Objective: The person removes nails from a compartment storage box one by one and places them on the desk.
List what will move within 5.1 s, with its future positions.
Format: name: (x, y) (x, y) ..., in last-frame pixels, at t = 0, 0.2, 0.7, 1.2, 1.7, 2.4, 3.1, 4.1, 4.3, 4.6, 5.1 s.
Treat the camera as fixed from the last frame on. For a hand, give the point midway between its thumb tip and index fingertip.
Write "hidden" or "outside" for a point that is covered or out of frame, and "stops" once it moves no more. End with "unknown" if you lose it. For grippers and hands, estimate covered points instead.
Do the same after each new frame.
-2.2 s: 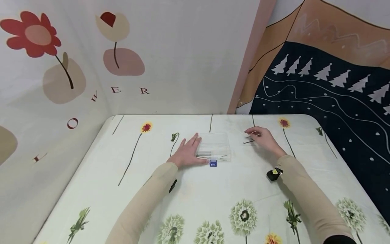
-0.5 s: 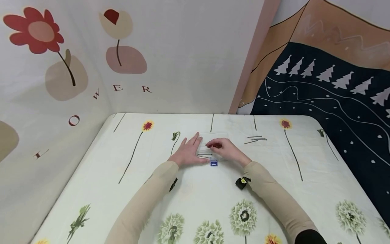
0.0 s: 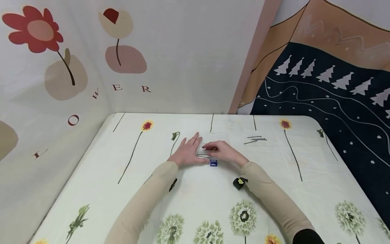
long gray metal nail: (205, 154) (205, 154) (206, 151) (208, 147) (215, 147) (229, 147) (244, 149) (259, 143) stops
right hand: (200, 151) (199, 152) (199, 152) (202, 147) (210, 148) (224, 148) (240, 149) (255, 141) (254, 141) (248, 143) (236, 146)

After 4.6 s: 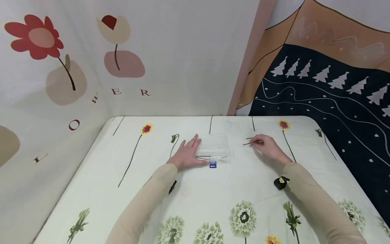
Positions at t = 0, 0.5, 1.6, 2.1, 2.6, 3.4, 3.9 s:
right hand: (247, 144) (234, 147) (205, 153) (197, 160) (196, 163) (197, 159) (198, 159)

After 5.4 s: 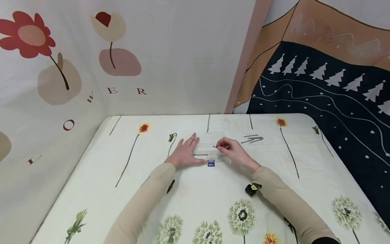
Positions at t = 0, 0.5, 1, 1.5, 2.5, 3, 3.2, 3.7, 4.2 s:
long gray metal nail: (219, 148) (229, 149) (242, 147) (252, 145) hidden hidden (253, 145) stops
right hand: (212, 147) (223, 148) (235, 146) (244, 145) (237, 144) (222, 148) (217, 149) (205, 151) (196, 158)

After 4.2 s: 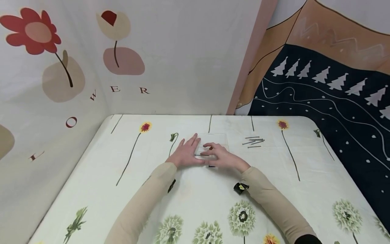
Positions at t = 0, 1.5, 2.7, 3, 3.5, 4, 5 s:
long gray metal nail: (201, 155) (202, 158) (202, 156) (205, 150) (212, 146) (226, 145) (244, 147)
right hand: (198, 158) (194, 164) (194, 158) (196, 151) (204, 146) (217, 146) (236, 148)

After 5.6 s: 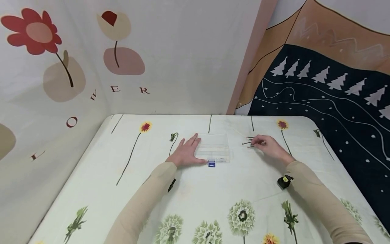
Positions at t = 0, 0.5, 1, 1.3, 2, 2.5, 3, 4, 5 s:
small thin metal nail: (222, 159) (222, 159) (222, 159) (222, 159) (222, 159) (222, 159) (222, 159) (223, 158) (231, 154)
right hand: (248, 145) (251, 144) (241, 147) (234, 148) (222, 155) (220, 160) (219, 161) (219, 160) (226, 155)

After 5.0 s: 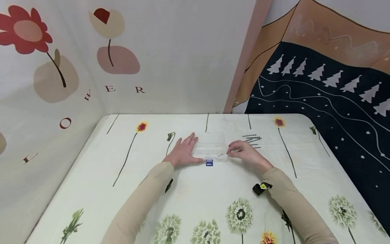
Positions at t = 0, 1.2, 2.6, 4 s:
small thin metal nail: (229, 153) (255, 149) (263, 143) (263, 144)
right hand: (223, 154) (250, 150) (260, 141) (230, 151)

